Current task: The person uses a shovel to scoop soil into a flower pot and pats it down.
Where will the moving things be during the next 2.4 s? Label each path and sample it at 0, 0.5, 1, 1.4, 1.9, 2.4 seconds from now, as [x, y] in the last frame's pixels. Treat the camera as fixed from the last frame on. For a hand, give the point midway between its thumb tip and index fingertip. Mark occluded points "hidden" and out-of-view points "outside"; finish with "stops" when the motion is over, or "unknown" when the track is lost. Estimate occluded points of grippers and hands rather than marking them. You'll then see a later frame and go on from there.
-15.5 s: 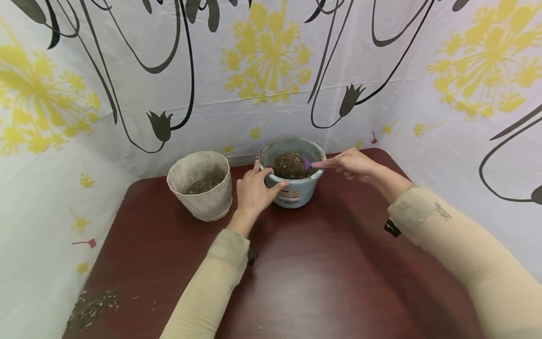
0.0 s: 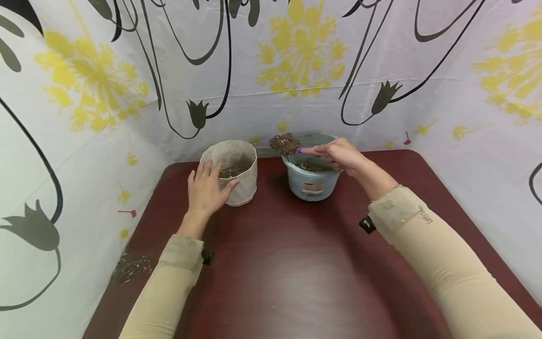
purple shovel with pink handle: [298, 150] [284, 151] [273, 153] [263, 153] [253, 157] [248, 159]
left hand: [234, 172] [225, 174] [219, 175] [214, 176] [219, 175] [222, 177]
right hand: [314, 149] [300, 150] [289, 151] [281, 154] [270, 158] [260, 159]

